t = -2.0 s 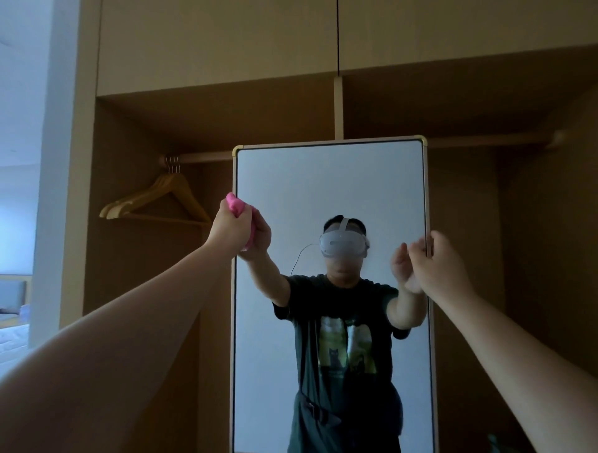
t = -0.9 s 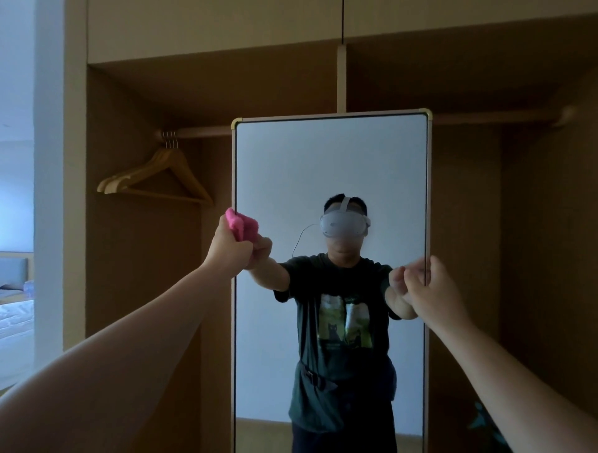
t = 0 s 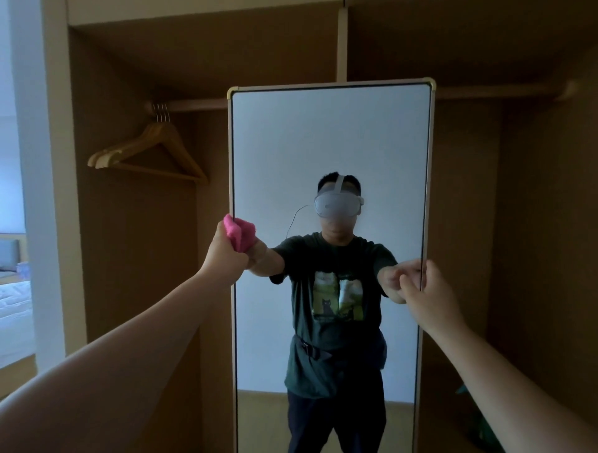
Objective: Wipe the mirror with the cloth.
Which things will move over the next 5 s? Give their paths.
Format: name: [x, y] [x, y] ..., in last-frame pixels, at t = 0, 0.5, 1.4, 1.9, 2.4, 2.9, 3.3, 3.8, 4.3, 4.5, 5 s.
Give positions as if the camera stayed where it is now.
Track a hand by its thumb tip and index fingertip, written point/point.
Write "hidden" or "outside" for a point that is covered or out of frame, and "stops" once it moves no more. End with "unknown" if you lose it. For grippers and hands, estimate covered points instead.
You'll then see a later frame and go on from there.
pink cloth: [234, 233] [234, 250] [235, 298] [235, 319] [236, 339] [235, 362] [235, 379] [235, 398] [235, 416] [235, 422] [236, 444]
full-length framed mirror: [329, 278] [329, 283] [330, 289] [331, 288] [331, 293] [331, 299] [332, 304] [331, 313] [331, 323] [332, 325] [332, 338]
left hand: [245, 258]/[238, 215] [247, 270]/[245, 235] [240, 320]/[245, 291] [237, 338]/[246, 311] [237, 362]/[235, 328] [234, 393]/[234, 347] [231, 408]/[234, 372] [236, 429]/[234, 384] outside/[235, 402] outside/[233, 406] outside/[233, 426]
right hand: [402, 273]/[407, 273] [400, 295]/[410, 283] [400, 325]/[408, 313] [400, 344]/[408, 331] [399, 369]/[408, 362] [399, 398]/[410, 387] [398, 421]/[411, 406] [398, 444]/[410, 434] outside/[416, 449] outside outside

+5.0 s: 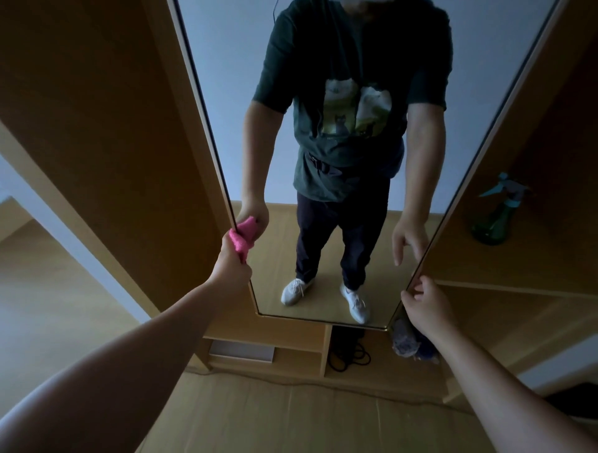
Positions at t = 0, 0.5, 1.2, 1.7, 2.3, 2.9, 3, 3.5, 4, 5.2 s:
pink cloth: [239, 242] [242, 253] [246, 272] [250, 285] [252, 299] [267, 321] [269, 321] [303, 324] [323, 326] [378, 331]
full-length framed mirror: [347, 137] [344, 159] [343, 182] [343, 190] [339, 205] [333, 220] [334, 223] [335, 230] [336, 235] [327, 240]
left hand: [241, 273]/[234, 227] [245, 280]/[235, 238] [247, 294]/[242, 258] [251, 306]/[247, 274] [254, 314]/[250, 292] [275, 330]/[270, 318] [270, 340]/[271, 325] [309, 340]/[307, 320] [331, 342]/[318, 322] [389, 345]/[354, 330]
right hand: [403, 290]/[416, 277] [398, 302]/[410, 287] [391, 317]/[403, 301] [394, 319]/[400, 302] [395, 316]/[396, 309] [396, 313]/[396, 314] [397, 314]/[396, 315] [394, 314]/[400, 322] [395, 313]/[404, 323] [394, 311]/[395, 314]

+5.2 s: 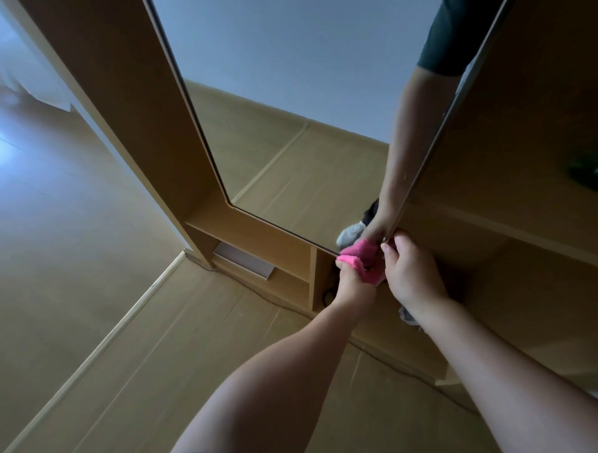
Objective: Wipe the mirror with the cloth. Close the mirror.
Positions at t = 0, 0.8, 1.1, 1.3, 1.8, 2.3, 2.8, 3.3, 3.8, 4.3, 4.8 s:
pink cloth: [362, 267] [285, 240] [145, 123] outside hidden hidden hidden hidden hidden hidden hidden
full-length framed mirror: [316, 112] outside outside outside outside outside outside outside outside outside hidden
left hand: [369, 286]/[334, 257] [264, 267]/[283, 241] [113, 152]/[140, 92] outside outside unknown
right hand: [384, 242]/[386, 247] [323, 245]/[319, 233] [168, 128]/[169, 97] outside unknown

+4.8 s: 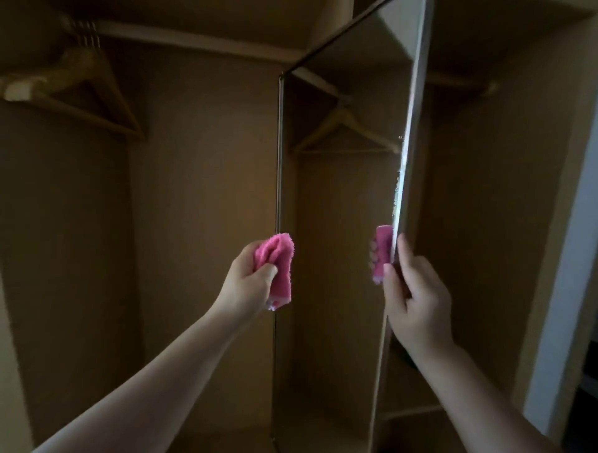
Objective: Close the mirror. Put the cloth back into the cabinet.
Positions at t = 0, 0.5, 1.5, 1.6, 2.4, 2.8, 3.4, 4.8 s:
pink cloth: [277, 268] [264, 267] [224, 269] [221, 269] [201, 280] [268, 287] [410, 324] [395, 344]
full-length framed mirror: [338, 238] [328, 241] [311, 239] [308, 239] [305, 239] [294, 315] stops
green spray bottle: [402, 352] [402, 352] [402, 352] [402, 352] [402, 352] [402, 352] [402, 352] [411, 335]
left hand: [273, 265]/[276, 246] [257, 266]/[266, 248] [217, 271]/[225, 258] [214, 271]/[221, 260] [194, 283]/[200, 272] [262, 289]/[269, 279] [408, 325]/[413, 306] [399, 353]/[389, 334]
right hand: [386, 266]/[397, 238] [339, 260]/[367, 222] [302, 233]/[325, 194] [300, 232]/[323, 194] [296, 238]/[315, 196] [327, 250]/[331, 218] [456, 307]/[453, 285] [419, 315]/[411, 307]

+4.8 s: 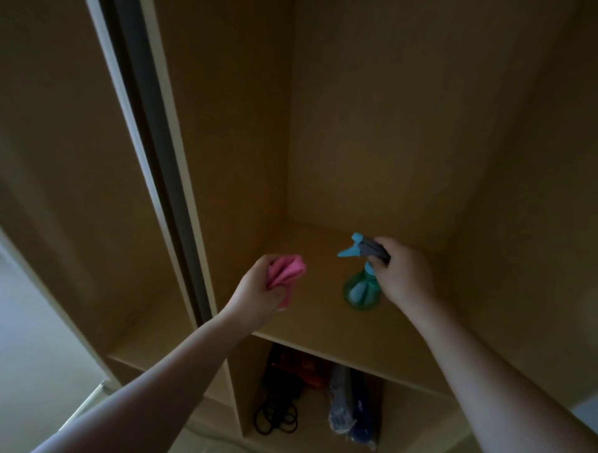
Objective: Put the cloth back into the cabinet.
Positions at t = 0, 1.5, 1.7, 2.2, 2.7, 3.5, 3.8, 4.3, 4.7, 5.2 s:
pink cloth: [286, 276] outside outside [67, 361] [125, 413] [166, 403] [171, 403] [165, 404] [158, 407] [155, 410]
green spray bottle: [363, 276] [51, 348] [57, 354] [108, 390] [161, 433] [208, 407] [203, 408] [216, 399] stops
left hand: [285, 288]/[288, 260] outside outside [61, 371]/[73, 350] [120, 422]/[127, 407] [160, 409]/[167, 397] [165, 409]/[172, 397] [160, 410]/[167, 397] [158, 414]/[161, 400] [154, 415]/[152, 412]
right hand: [370, 254]/[368, 240] [38, 331]/[36, 315] [48, 340]/[46, 325] [108, 386]/[110, 374] [164, 429]/[166, 420] [210, 400]/[216, 389] [204, 421]/[202, 407] [210, 424]/[211, 406] [157, 412]/[158, 402] [165, 404]/[162, 400]

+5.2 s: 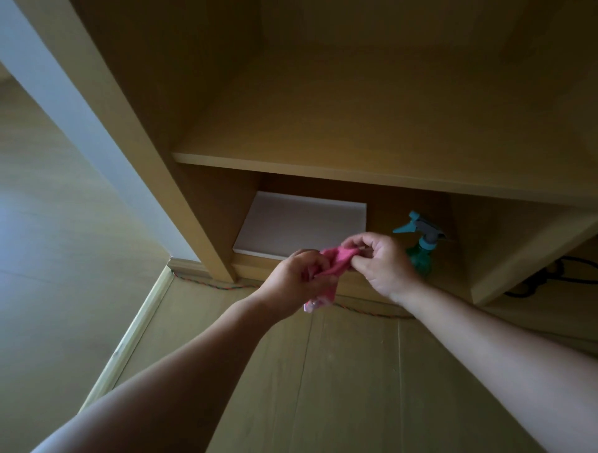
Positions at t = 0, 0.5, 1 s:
pink cloth: [330, 271] [312, 274] [305, 244]
left hand: [331, 280]/[326, 274] [297, 255]/[296, 254] [276, 224]/[271, 222]
right hand: [345, 258]/[340, 248] [335, 259]/[328, 266] [337, 236]/[328, 240]

